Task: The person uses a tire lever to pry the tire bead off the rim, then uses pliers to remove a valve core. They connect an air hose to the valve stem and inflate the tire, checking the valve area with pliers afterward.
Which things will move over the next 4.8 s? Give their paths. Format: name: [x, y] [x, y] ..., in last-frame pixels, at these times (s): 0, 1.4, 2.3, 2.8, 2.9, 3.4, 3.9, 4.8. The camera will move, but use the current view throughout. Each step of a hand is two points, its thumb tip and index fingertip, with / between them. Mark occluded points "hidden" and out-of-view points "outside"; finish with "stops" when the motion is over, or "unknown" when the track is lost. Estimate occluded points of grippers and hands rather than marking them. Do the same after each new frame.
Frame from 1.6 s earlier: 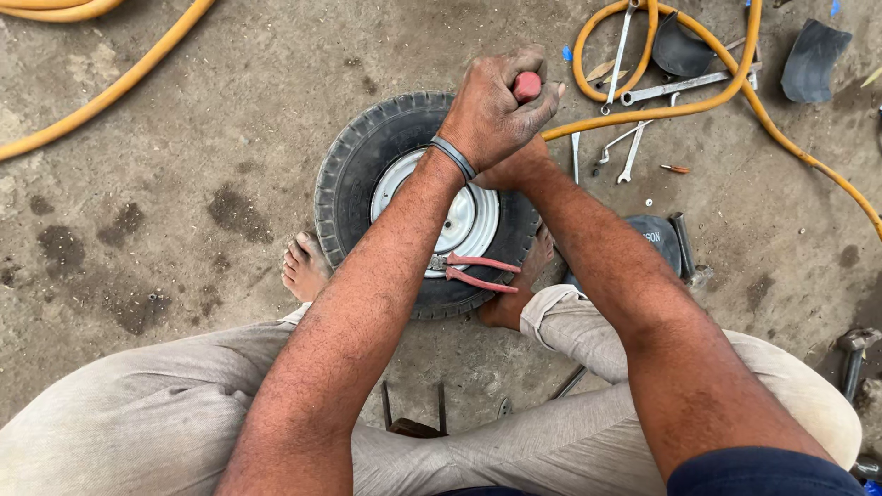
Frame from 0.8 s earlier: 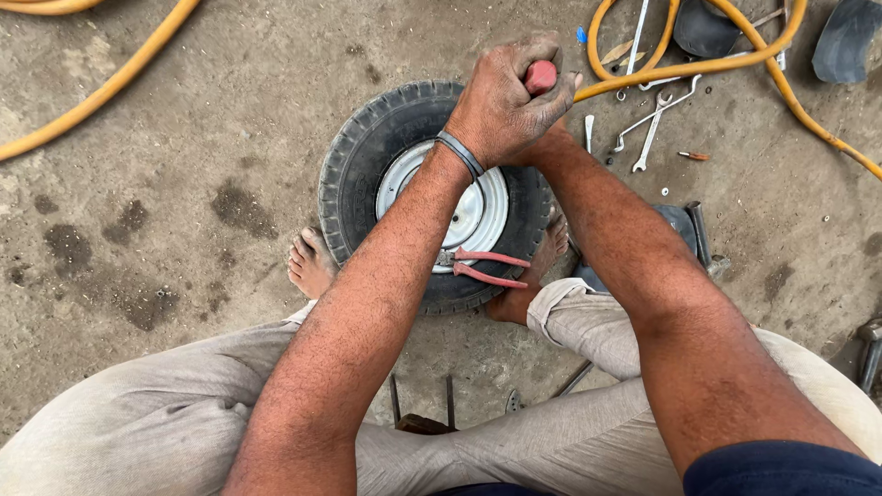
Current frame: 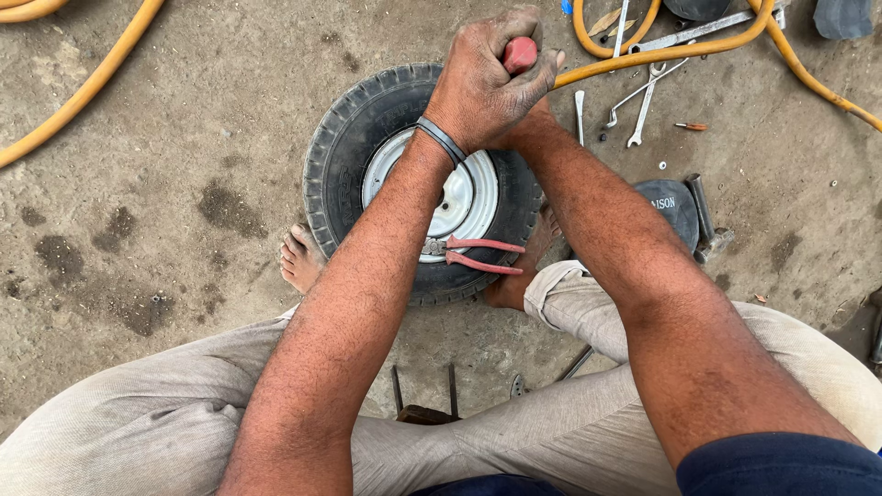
red-handled tire lever: [520, 55] [523, 48] [506, 42] [506, 43] [506, 47] outside [266, 154] [266, 154]
yellow air hose: [627, 61] [654, 62] [654, 68] [653, 71] [650, 72] [634, 129] [640, 122] [641, 115]
left hand: [560, 67]/[529, 55] [560, 56]/[531, 53] [541, 52]/[507, 59] [542, 55]/[515, 55] [542, 54]/[515, 54] outside [427, 132]/[414, 59] [454, 133]/[427, 66]
right hand: [454, 127]/[463, 70] [452, 110]/[461, 36] [458, 125]/[470, 69] [455, 122]/[462, 74] [455, 123]/[461, 74] [471, 171]/[500, 150] [482, 161]/[500, 146] [488, 156]/[507, 144]

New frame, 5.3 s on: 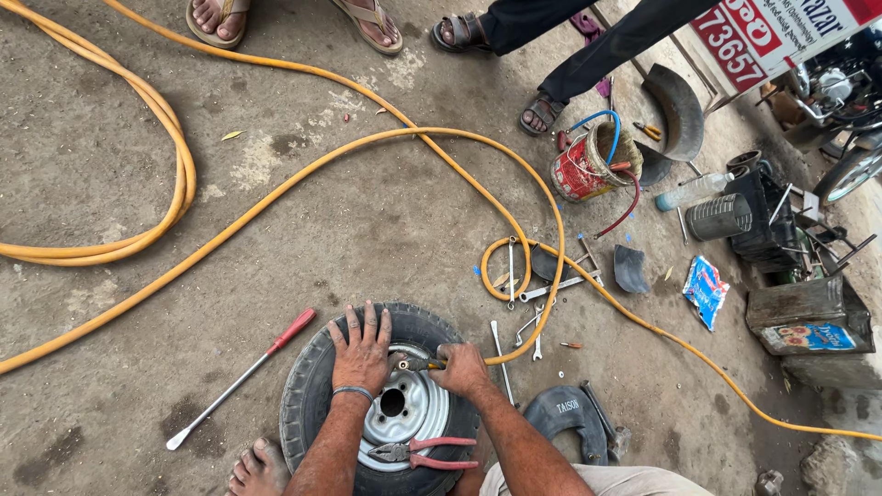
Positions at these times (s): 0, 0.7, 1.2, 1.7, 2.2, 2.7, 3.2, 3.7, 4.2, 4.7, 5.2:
yellow air hose: [528, 346] [519, 350] [558, 330] [624, 342] [517, 425] [507, 453] [499, 464] stops
left hand: [405, 359]/[386, 309] [390, 367]/[380, 312] [392, 328]/[374, 306] [363, 345]/[350, 316] [371, 363]/[340, 306] [370, 366]/[344, 307] [397, 375]/[347, 304] stops
right hand: [430, 374]/[443, 364] [424, 372]/[436, 359] [475, 345]/[506, 329] [770, 339]/[729, 339] [405, 367]/[409, 389] [392, 373]/[400, 401] [383, 376]/[381, 409] stops

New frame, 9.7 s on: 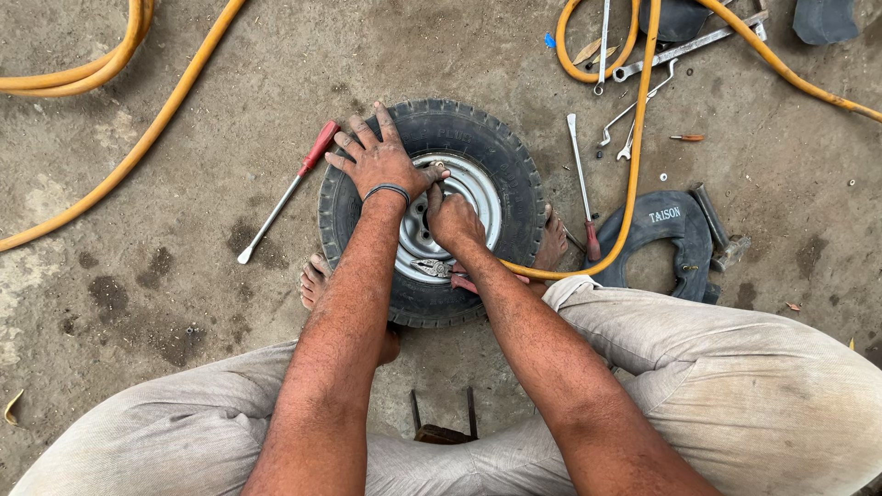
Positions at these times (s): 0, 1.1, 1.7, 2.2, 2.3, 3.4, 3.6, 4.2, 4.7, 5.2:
yellow air hose: [569, 274] [564, 274] [556, 270] [555, 270] [556, 269] [594, 271] [586, 271] [578, 272] stops
left hand: [449, 177]/[374, 103] [431, 169]/[377, 90] [445, 170]/[393, 97] [442, 173]/[400, 93] [444, 162]/[397, 94] [454, 171]/[398, 89] stops
right hand: [432, 187]/[436, 224] [405, 227]/[430, 235] [398, 249]/[424, 240] [394, 246]/[421, 228] [398, 238]/[423, 220] [439, 174]/[450, 201] [437, 178]/[448, 206] [434, 182]/[441, 211] stops

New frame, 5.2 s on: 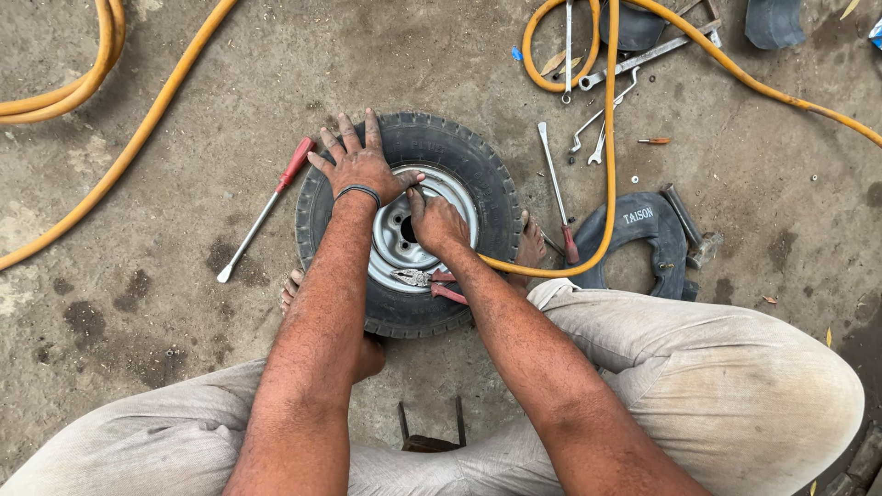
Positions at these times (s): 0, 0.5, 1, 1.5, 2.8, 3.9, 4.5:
yellow air hose: [555, 273] [560, 271] [599, 115] [605, 101] stops
pressure gauge with blue hose: hidden hidden hidden outside hidden outside [421, 150]
left hand: [427, 182]/[369, 106] [430, 182]/[368, 105] [414, 168]/[356, 98] [413, 167]/[362, 101] [478, 151]/[467, 135] [484, 138]/[469, 123] [287, 114]/[347, 113]
right hand: [410, 194]/[419, 227] [411, 187]/[426, 217] [392, 215]/[407, 228] [633, 38]/[660, 12] outside outside [473, 99]/[462, 131]

